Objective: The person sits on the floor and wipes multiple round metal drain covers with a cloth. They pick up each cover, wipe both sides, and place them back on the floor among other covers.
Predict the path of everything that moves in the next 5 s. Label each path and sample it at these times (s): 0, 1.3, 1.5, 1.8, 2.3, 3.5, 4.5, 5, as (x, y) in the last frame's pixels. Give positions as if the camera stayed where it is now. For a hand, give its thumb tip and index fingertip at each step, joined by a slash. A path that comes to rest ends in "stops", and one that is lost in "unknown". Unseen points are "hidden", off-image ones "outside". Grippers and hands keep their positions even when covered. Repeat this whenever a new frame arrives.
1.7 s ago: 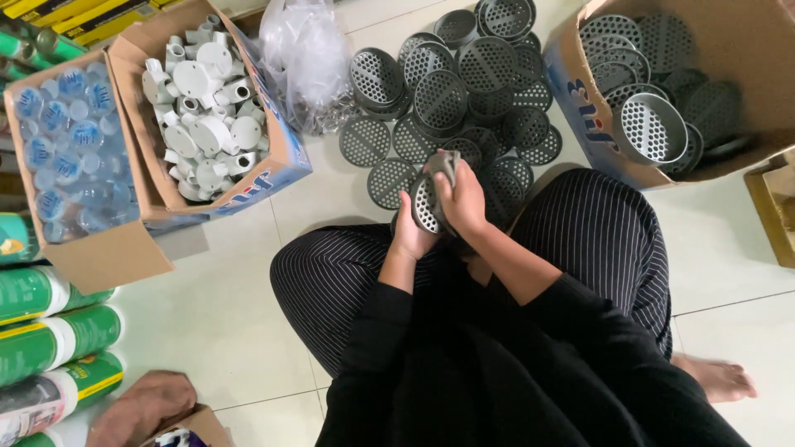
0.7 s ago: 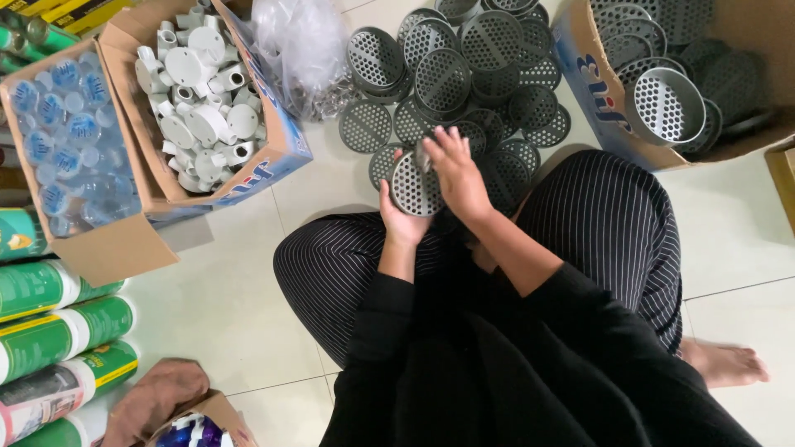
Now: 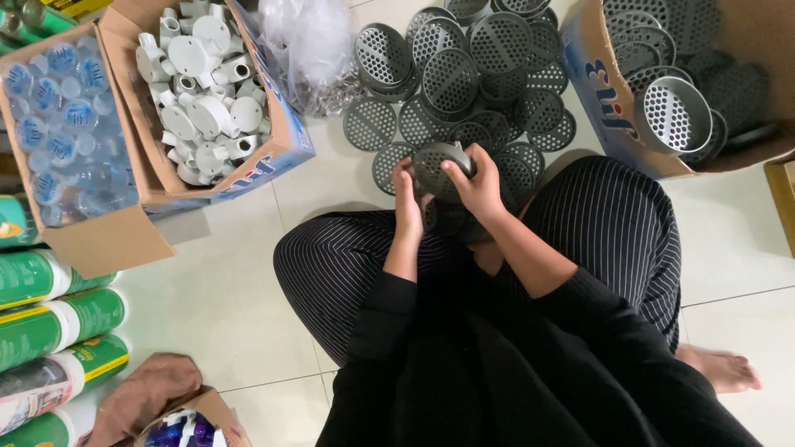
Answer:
grey wiping cloth: (462, 154) (408, 201) (436, 179) (406, 199) (427, 207) (429, 175) (414, 166) (442, 155)
large round perforated drain cover: (441, 170) (418, 185) (417, 186) (418, 179) (417, 181) (432, 184) (424, 190) (433, 193)
left hand: (404, 166)/(409, 156) (376, 180)/(404, 147) (389, 188)/(400, 150) (384, 184)/(397, 147) (399, 184)/(398, 148) (393, 167)/(421, 148) (404, 172)/(430, 158) (427, 185)/(438, 175)
right hand: (443, 162)/(458, 166) (416, 205)/(412, 198) (434, 180)/(433, 172) (414, 205)/(415, 198) (431, 212)/(428, 205) (421, 195)/(417, 174) (405, 218)/(405, 172) (442, 166)/(448, 147)

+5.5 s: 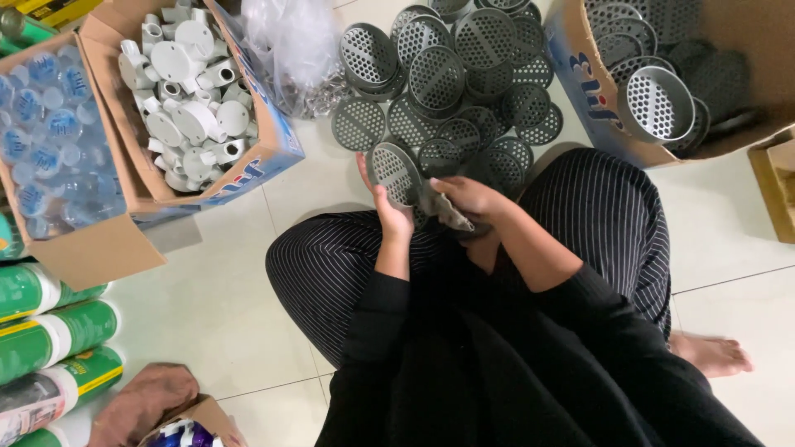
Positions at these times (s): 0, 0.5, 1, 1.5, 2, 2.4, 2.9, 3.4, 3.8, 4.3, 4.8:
grey wiping cloth: (445, 209) (540, 145) (561, 108) (461, 178) (456, 204) (411, 167) (420, 204) (413, 170) (425, 180) (445, 147) (424, 170)
large round perforated drain cover: (394, 174) (594, 79) (650, 86) stops
small round perforated drain cover: (458, 139) (458, 139) (458, 139) (450, 133) (415, 179) (411, 174) (412, 184) (410, 178) (418, 183) (413, 175) (423, 187)
left hand: (378, 178)/(374, 160) (409, 165)/(417, 145) (451, 183)/(441, 161) (451, 188)/(433, 157) (370, 174)/(399, 145) (378, 172)/(400, 145) (382, 173)/(405, 152) (388, 171)/(403, 151) (409, 181)/(413, 152) (394, 168)/(397, 154) (440, 187)/(429, 175)
right hand: (423, 181)/(427, 187) (576, 109)/(567, 121) (574, 96)/(575, 70) (456, 153)/(451, 137) (431, 173)/(425, 161) (410, 187)/(419, 145) (416, 210)/(411, 197) (413, 182)/(411, 173) (418, 193)/(432, 208) (446, 133)/(437, 144) (420, 178)/(426, 163)

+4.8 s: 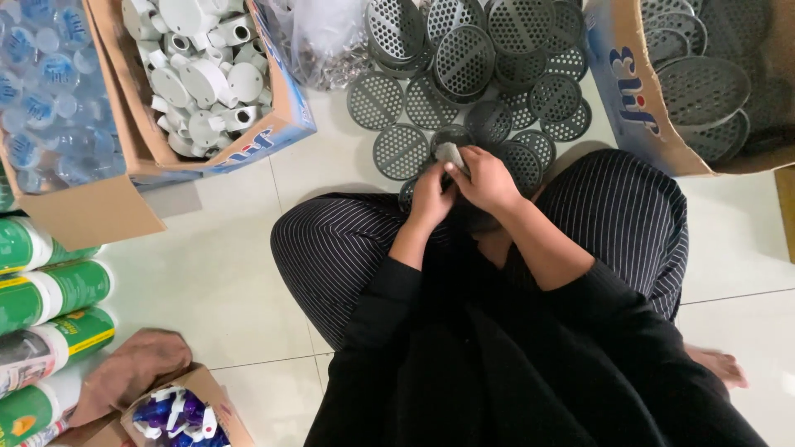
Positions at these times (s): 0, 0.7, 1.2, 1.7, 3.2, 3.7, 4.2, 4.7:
grey wiping cloth: (450, 156) (467, 145) (467, 148) (461, 146) (450, 139) (410, 165) (475, 135) (439, 147)
small round perforated drain cover: (445, 174) (434, 164) (437, 162) (443, 167) (431, 167) (445, 157) (438, 169) (434, 170)
left hand: (463, 176)/(452, 162) (443, 158)/(421, 145) (439, 167)/(427, 153) (442, 157)/(440, 156) (408, 154)/(439, 145) (421, 156)/(442, 134) (407, 152)/(441, 137) (400, 155)/(438, 142)
right hand: (446, 165)/(453, 149) (464, 138)/(455, 155) (461, 147)/(455, 153) (455, 149)/(459, 151) (444, 167)/(445, 135) (426, 148)/(441, 124) (484, 141)/(479, 121) (446, 153)/(437, 135)

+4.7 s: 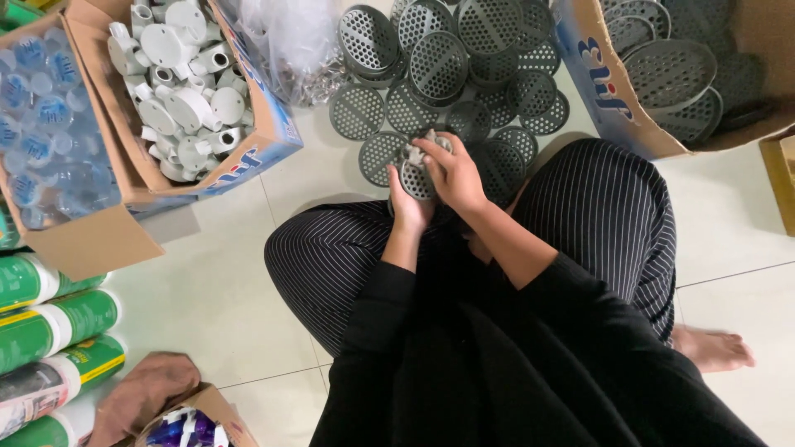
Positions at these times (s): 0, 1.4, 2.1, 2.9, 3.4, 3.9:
grey wiping cloth: (420, 150) (611, 43) (648, 37) (482, 92) (442, 151) (453, 185)
small round perforated drain cover: (421, 174) (567, 30) (633, 17) stops
round perforated drain cover: (437, 65) (437, 65) (437, 65) (450, 163) (432, 184) (430, 158)
left hand: (386, 162)/(422, 146) (443, 156)/(455, 152) (468, 141)/(460, 108) (457, 168)/(443, 146) (450, 191)/(445, 180) (425, 164)/(417, 146)
right hand: (428, 156)/(417, 139) (595, 37)/(587, 40) (643, 30)/(663, 13) (471, 108)/(470, 111) (441, 163)/(431, 139) (465, 143)/(448, 171)

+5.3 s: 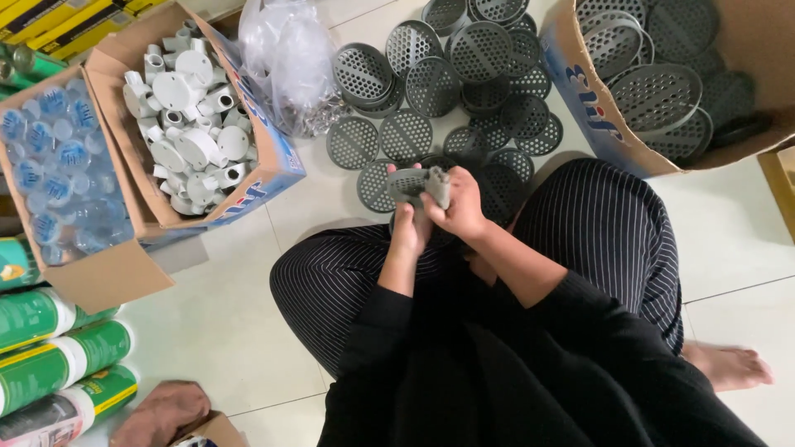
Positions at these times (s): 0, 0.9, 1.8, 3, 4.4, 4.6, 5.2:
grey wiping cloth: (437, 186) (413, 182) (402, 216) (418, 223) (433, 158) (400, 209) (388, 215)
round perforated drain cover: (411, 185) (414, 187) (420, 193) (403, 197) (426, 195) (426, 184) (421, 183)
left hand: (408, 206)/(391, 169) (389, 186)/(404, 156) (373, 182)/(402, 169) (370, 192)/(376, 173) (406, 185)/(433, 175) (407, 183)/(421, 181) (396, 187)/(417, 178)
right hand: (422, 195)/(431, 195) (419, 204)/(428, 164) (412, 205)/(398, 200) (416, 213)/(425, 224) (432, 172)/(435, 142) (406, 217)/(404, 183) (401, 225)/(393, 191)

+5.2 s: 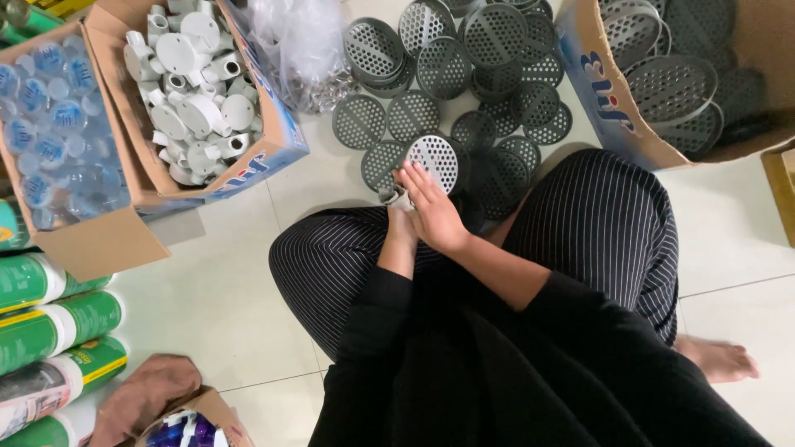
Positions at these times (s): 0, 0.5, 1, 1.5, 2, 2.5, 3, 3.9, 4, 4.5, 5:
grey wiping cloth: (396, 195) (416, 183) (479, 141) (435, 155) (427, 199) (422, 164) (482, 154) (508, 113) (451, 141) (474, 172) (447, 162)
round perforated drain cover: (431, 164) (437, 166) (433, 179) (423, 184) (417, 157) (427, 184) (454, 184) hidden hidden hidden hidden
round perforated drain cover: (452, 154) (452, 154) (452, 154) (452, 154) (452, 154) (452, 154) (452, 154) (453, 152) (444, 164) (452, 174) (433, 183)
left hand: (405, 167)/(427, 160) (404, 171)/(425, 163) (394, 175)/(418, 162) (393, 177)/(434, 167) (372, 149)/(407, 153) (401, 164)/(437, 155) (414, 156)/(436, 164) (457, 175)/(451, 173) (452, 177)/(448, 170) (436, 188)/(441, 176) (409, 168)/(420, 170)
right hand: (408, 207)/(403, 170) (423, 190)/(422, 155) (476, 141)/(485, 129) (441, 171)/(440, 145) (421, 194)/(414, 175) (423, 162)/(415, 135) (459, 174)/(475, 169) (513, 114)/(492, 110) (457, 150)/(455, 138) (463, 127)/(459, 136) (452, 158)/(452, 171)

